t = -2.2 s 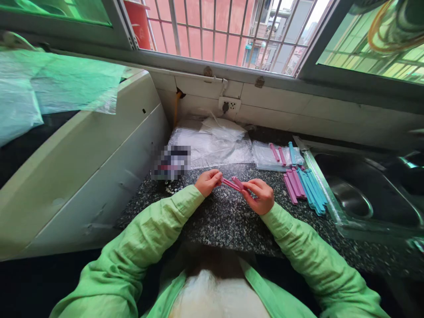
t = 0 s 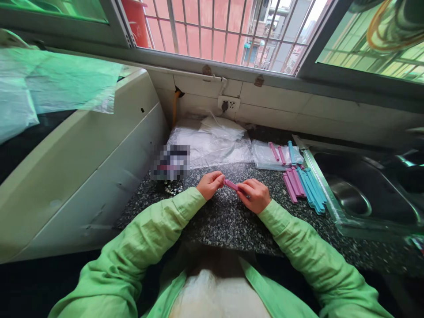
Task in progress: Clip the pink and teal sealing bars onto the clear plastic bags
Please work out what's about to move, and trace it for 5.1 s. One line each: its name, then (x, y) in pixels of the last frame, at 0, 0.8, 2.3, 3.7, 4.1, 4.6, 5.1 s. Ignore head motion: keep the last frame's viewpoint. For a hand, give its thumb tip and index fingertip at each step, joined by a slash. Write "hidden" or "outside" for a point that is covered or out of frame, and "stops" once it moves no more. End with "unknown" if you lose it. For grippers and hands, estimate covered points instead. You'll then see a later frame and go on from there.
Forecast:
pink sealing clip: (231, 185) (236, 184) (238, 184) (242, 180) (264, 182) (292, 184) (298, 184)
left hand: (226, 175)/(221, 185) (237, 179)/(228, 182) (236, 179)/(230, 182) (238, 171)/(233, 176) (256, 171)/(252, 169) (283, 173)/(278, 169) (292, 175)/(286, 171)
right hand: (238, 191)/(236, 188) (241, 186)/(241, 187) (242, 188)/(241, 189) (247, 188)/(247, 188) (265, 188)/(265, 188) (288, 190)/(289, 191) (294, 190)/(296, 191)

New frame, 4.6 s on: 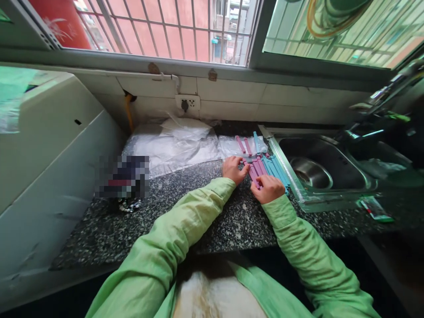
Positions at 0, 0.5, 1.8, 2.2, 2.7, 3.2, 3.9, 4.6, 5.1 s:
pink sealing clip: (252, 175) (260, 174) hidden hidden hidden hidden (235, 182) stops
pink sealing clip: (240, 145) (240, 145) (240, 145) (240, 143) (235, 148) (222, 156) (197, 175) (195, 180) (196, 181)
small clear plastic bag: (231, 148) (231, 148) (231, 148) (232, 143) (232, 155) (219, 165) (195, 184) (191, 191) (192, 193)
left hand: (248, 165)/(244, 162) (258, 165)/(253, 162) (238, 153)/(234, 152) (237, 150)/(233, 148) (232, 144)/(229, 144) (217, 152)/(216, 153) (194, 171)/(192, 172) (187, 173)/(187, 175) (189, 174)/(188, 177)
right hand: (255, 181)/(256, 182) (261, 180)/(263, 180) (242, 150)/(246, 150) (243, 150)/(246, 150) (240, 155)/(243, 156) (228, 166)/(231, 166) (206, 185)/(210, 184) (221, 178)/(226, 178) (207, 180)/(210, 181)

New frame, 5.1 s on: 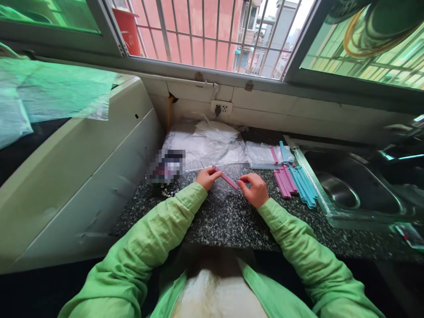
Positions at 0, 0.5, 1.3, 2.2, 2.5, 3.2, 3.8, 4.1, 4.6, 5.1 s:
left hand: (223, 172)/(221, 175) (225, 175)/(224, 177) (222, 167)/(220, 181) (223, 169)/(222, 183) (224, 167)/(220, 182) (223, 167)/(221, 181) (229, 183)/(228, 183) (230, 184)/(228, 184) (227, 179)/(224, 180) (225, 174)/(221, 175)
right hand: (239, 180)/(240, 181) (226, 182)/(230, 182) (228, 185)/(231, 187) (229, 186)/(234, 189) (229, 186)/(234, 190) (230, 186)/(234, 190) (231, 184)/(235, 187) (230, 185)/(234, 187) (233, 183)/(236, 184) (237, 181)/(239, 182)

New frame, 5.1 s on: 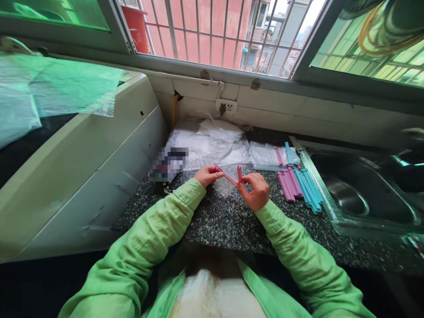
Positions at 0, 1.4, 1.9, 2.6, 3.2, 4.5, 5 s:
pink sealing clip: (235, 181) (238, 178) (238, 177) (240, 179) (241, 180) (246, 174) (248, 173)
small clear plastic bag: (224, 185) (221, 177) (221, 176) (223, 179) (217, 175) (214, 132) hidden
left hand: (227, 174)/(223, 175) (219, 166)/(215, 166) (220, 165)/(215, 166) (223, 168)/(222, 170) (222, 162)/(217, 164) (215, 127)/(216, 130) (226, 133)/(224, 138)
right hand: (240, 182)/(241, 183) (246, 180)/(247, 181) (247, 179)/(247, 180) (240, 180)/(240, 182) (241, 181)/(241, 182) (247, 174)/(246, 175) (248, 173)/(248, 174)

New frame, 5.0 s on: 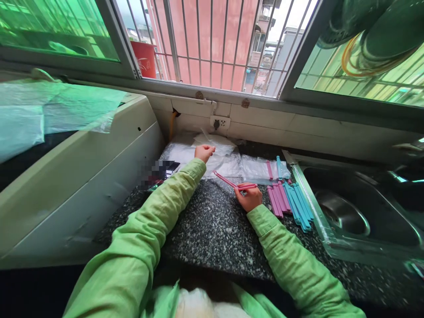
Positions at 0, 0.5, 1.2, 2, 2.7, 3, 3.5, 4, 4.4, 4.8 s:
pink sealing clip: (236, 186) (230, 192) (226, 198) (226, 197) (222, 197) (219, 195) (217, 196) stops
left hand: (216, 147)/(213, 152) (204, 174)/(202, 180) (203, 177)/(197, 184) (202, 177)/(197, 185) (205, 178)/(199, 187) (206, 180)/(200, 188) stops
right hand: (236, 186)/(236, 188) (230, 194)/(231, 196) (225, 200)/(226, 201) (228, 199)/(229, 199) (228, 199)/(229, 199) (227, 200)/(227, 199) (225, 202)/(225, 201) (223, 203)/(224, 202) stops

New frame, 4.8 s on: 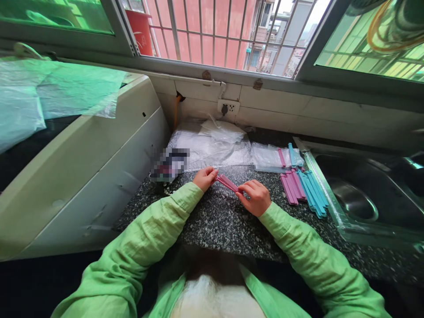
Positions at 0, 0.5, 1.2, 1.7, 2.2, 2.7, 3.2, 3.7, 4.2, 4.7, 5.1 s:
left hand: (223, 169)/(215, 177) (223, 168)/(215, 178) (224, 169)/(216, 178) (224, 171)/(216, 179) (228, 175)/(221, 179) (227, 175)/(221, 179) (229, 179)/(222, 180) stops

